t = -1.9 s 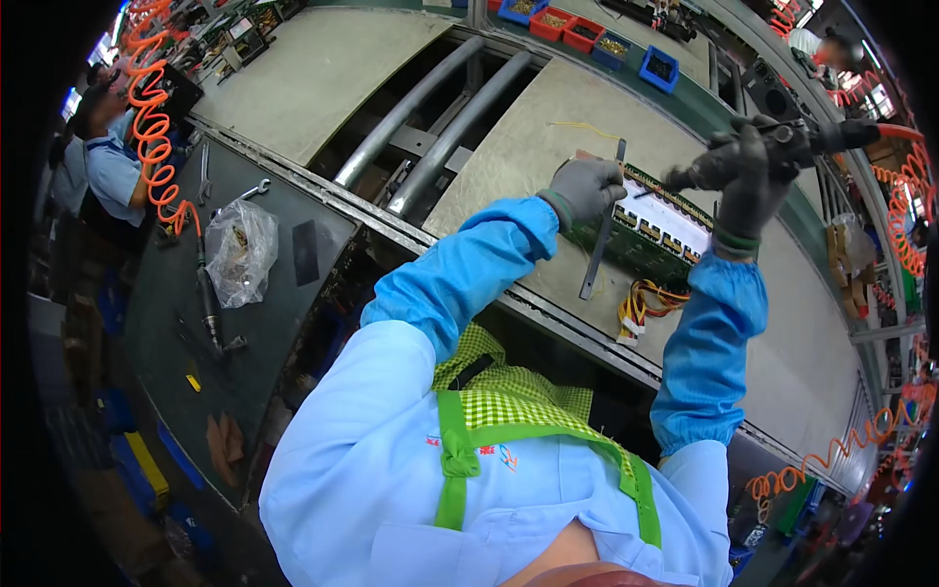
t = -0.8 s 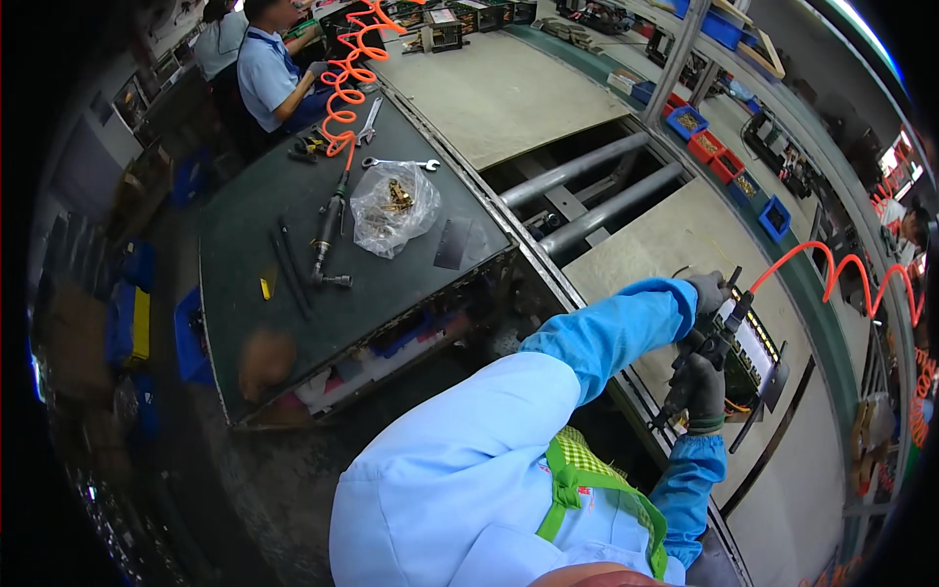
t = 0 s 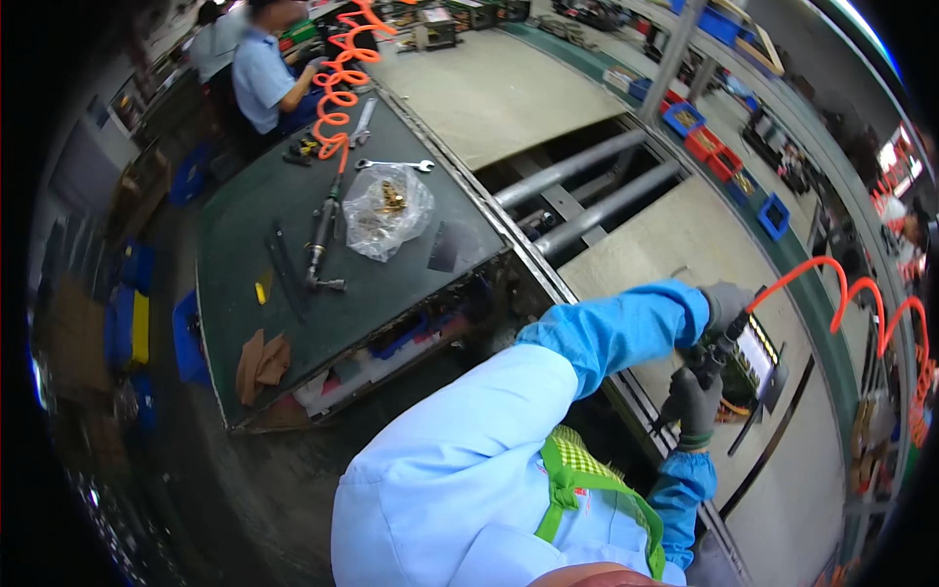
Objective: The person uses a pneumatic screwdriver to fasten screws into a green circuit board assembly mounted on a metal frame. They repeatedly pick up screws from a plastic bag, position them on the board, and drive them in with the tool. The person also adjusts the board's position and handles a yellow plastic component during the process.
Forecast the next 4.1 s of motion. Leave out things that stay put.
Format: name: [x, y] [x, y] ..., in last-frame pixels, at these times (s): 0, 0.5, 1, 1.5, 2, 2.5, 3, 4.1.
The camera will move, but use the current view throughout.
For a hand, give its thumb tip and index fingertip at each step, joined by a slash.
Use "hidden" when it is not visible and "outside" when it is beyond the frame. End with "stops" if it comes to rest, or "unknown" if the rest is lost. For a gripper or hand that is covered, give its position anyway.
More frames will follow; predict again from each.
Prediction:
black pneumatic screwdriver: [713, 361] [704, 368] [714, 381] [710, 381] [707, 378] [660, 333] [623, 338] [740, 376]
long dark metal bar: [727, 337] [745, 343] [745, 347] [732, 342] [716, 340] [661, 283] [590, 267] [270, 255]
small brown sheet: hidden hidden [715, 300] [719, 295] [719, 246] [290, 237] [251, 302] hidden
left hand: [742, 317]/[742, 306] [721, 306]/[723, 294] [715, 277]/[708, 270] [705, 278]/[703, 276] [696, 229]/[694, 233] [276, 254]/[283, 252] [339, 259]/[348, 259] [310, 210]/[299, 211]
right hand: [685, 374]/[690, 368] [673, 378]/[687, 363] [678, 391]/[694, 370] [675, 389]/[687, 368] [678, 380]/[686, 356] [632, 340]/[638, 311] [593, 375]/[586, 334] [719, 372]/[738, 334]

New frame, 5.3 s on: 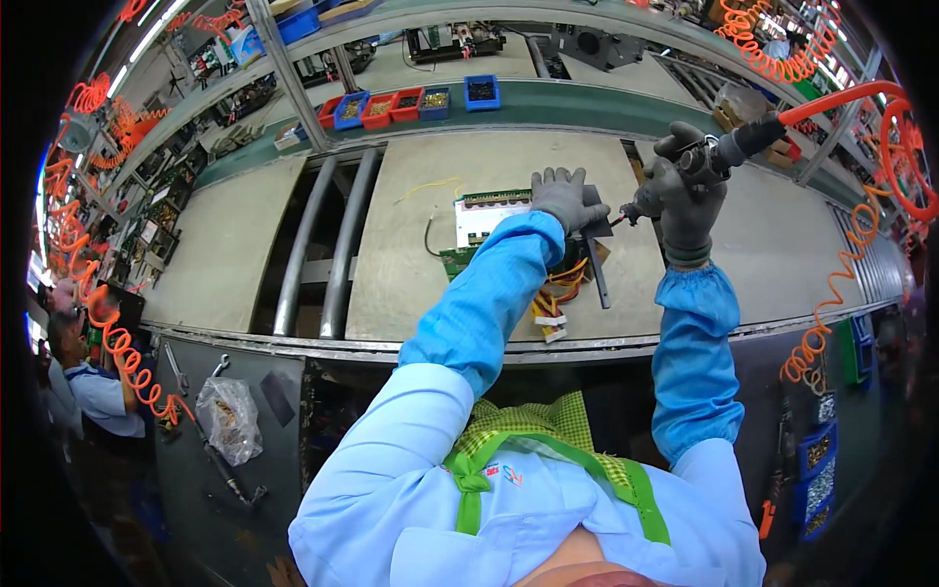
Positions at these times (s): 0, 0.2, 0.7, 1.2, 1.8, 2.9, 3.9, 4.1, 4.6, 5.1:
black pneumatic screwdriver: [700, 167] [684, 152] [627, 127] [615, 117] [600, 107] [635, 137] [628, 143] [624, 149] [627, 143] [618, 131]
left hand: [600, 209]/[575, 176] [602, 226]/[579, 187] [589, 232]/[576, 199] [591, 231]/[576, 199] [590, 226]/[575, 199] [557, 170]/[562, 170] [586, 248]/[584, 230] stops
right hand: [659, 165]/[677, 127] [653, 144]/[669, 113] [603, 127]/[617, 101] [591, 121]/[601, 99] [585, 107]/[592, 100] [618, 136]/[625, 118] [613, 150]/[612, 129] [608, 151]/[611, 129] [608, 144]/[615, 125] [600, 130]/[613, 119]

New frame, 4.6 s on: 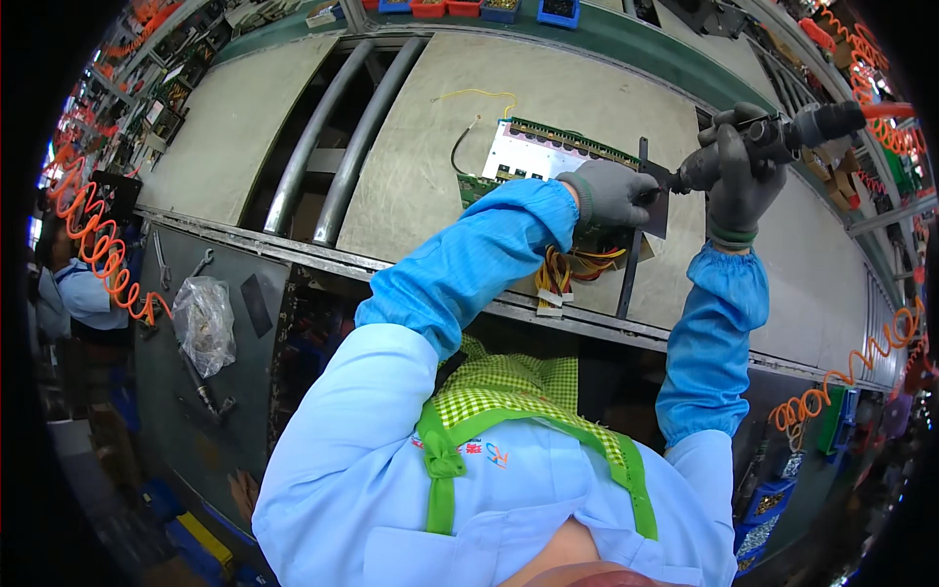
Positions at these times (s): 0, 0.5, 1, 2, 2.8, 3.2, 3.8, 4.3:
black pneumatic screwdriver: [761, 144] [751, 122] [783, 146] [679, 291] stops
long dark metal bar: [637, 230] [637, 230] [637, 230] [634, 216] [646, 176] [445, 207] [212, 431] [205, 417]
small black sheet: [654, 203] [654, 203] [649, 198] [650, 176] [624, 210] [454, 200] [255, 313] [260, 308]
left hand: [645, 219]/[646, 197] [644, 217]/[645, 193] [638, 196]/[641, 187] [644, 189]/[642, 182] [631, 138]/[629, 138] [487, 210]/[508, 211] [212, 422]/[212, 414] [176, 395]/[178, 401]
right hand: [726, 126]/[738, 108] [718, 105]/[734, 98] [763, 113]/[772, 105] [627, 219]/[643, 194] [652, 202]/[655, 171] [492, 244]/[491, 240] [290, 310]/[266, 285] [397, 308]/[389, 278]

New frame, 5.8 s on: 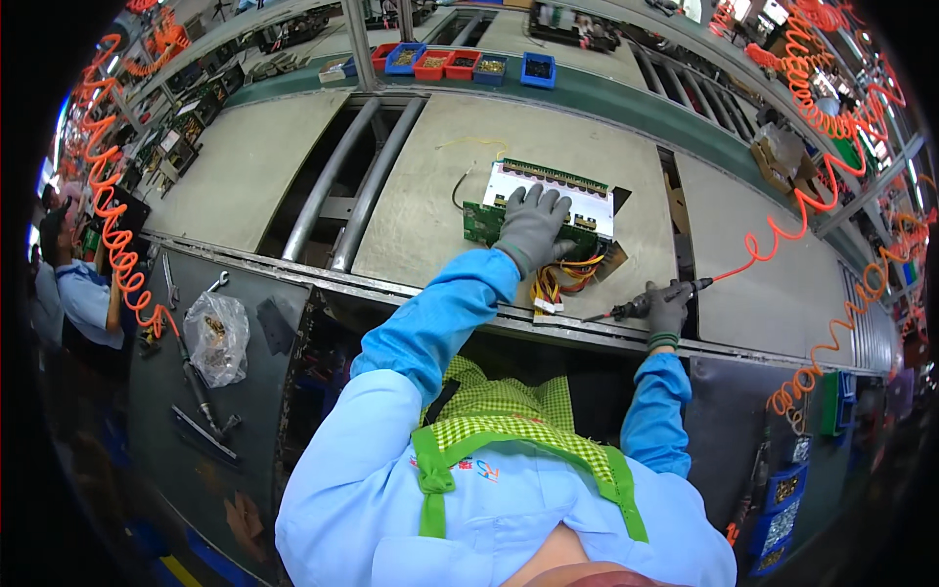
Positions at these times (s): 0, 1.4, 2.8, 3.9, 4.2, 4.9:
black pneumatic screwdriver: [656, 301] [674, 128] [665, 110] [656, 119] [646, 107] [653, 110]
left hand: [567, 241]/[567, 198] [600, 203]/[604, 182] [597, 195]/[601, 187] [585, 182]/[590, 171] [583, 193]/[584, 180] [583, 188]/[580, 181]
right hand: [651, 290]/[685, 282] [646, 125]/[671, 99] [638, 108]/[647, 97] [631, 114]/[642, 96] [617, 109]/[625, 91] [627, 105]/[637, 88]

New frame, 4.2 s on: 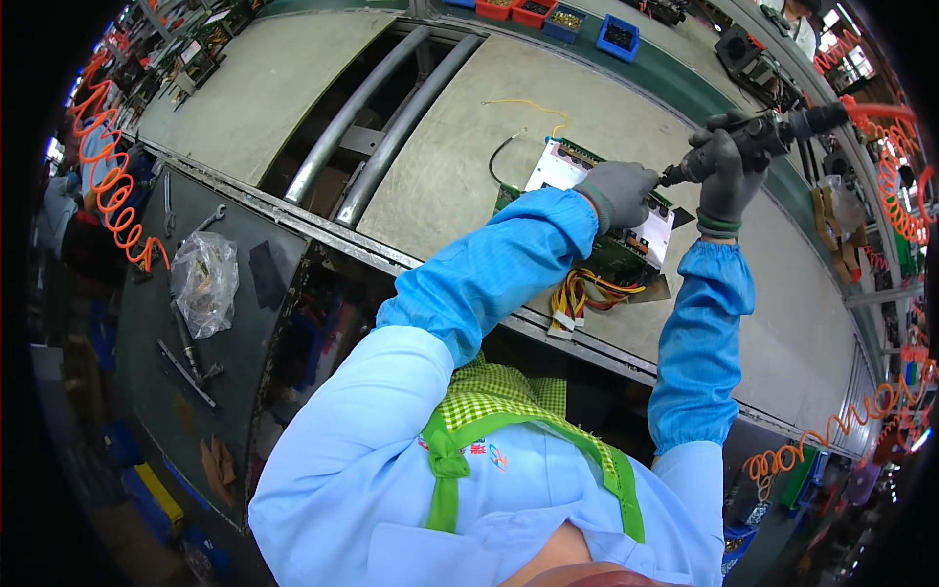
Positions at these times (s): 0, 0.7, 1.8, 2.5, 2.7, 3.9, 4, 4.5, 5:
black pneumatic screwdriver: [753, 142] [763, 153] [786, 195] [739, 129] [736, 130] [725, 116] [739, 132] [758, 144] [716, 112]
left hand: [643, 201]/[647, 185] [643, 194]/[642, 184] [652, 222]/[655, 208] [616, 182]/[623, 167] [618, 188]/[627, 171] [626, 182]/[623, 172] [627, 183]/[623, 175] [571, 98]/[582, 103] [599, 178]/[610, 158]
right hand: [721, 134]/[734, 113] [737, 136]/[751, 118] [772, 178]/[783, 155] [703, 116]/[724, 94] [702, 118]/[725, 96] [691, 105]/[713, 88] [707, 117]/[728, 95] [727, 125]/[746, 100] [680, 101]/[705, 81]

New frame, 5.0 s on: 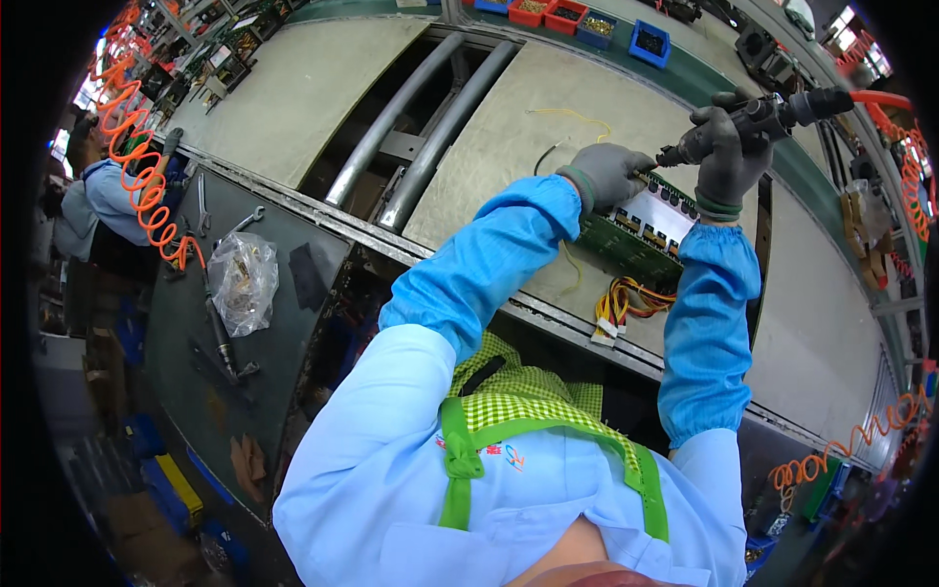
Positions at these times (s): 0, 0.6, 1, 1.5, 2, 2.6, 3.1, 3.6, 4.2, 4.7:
black pneumatic screwdriver: [753, 125] [727, 95] [739, 108] [786, 144] [726, 104] [695, 74] [714, 86] [754, 159] [727, 151] [698, 110]
left hand: [640, 187]/[649, 168] [643, 182]/[635, 170] [645, 179]/[637, 172] [587, 102]/[601, 106] [617, 173]/[624, 153] [616, 172]/[616, 151] [623, 167]/[614, 161] [570, 108]/[583, 110] [599, 212]/[615, 196] [611, 211]/[618, 200]
right hand: [719, 113]/[742, 93] [696, 86]/[707, 71] [705, 103]/[721, 80] [755, 124]/[771, 94] [689, 94]/[710, 72] [658, 71]/[677, 54] [677, 82]/[700, 64] [715, 148]/[744, 114] [685, 147]/[708, 110] [666, 118]/[672, 82]

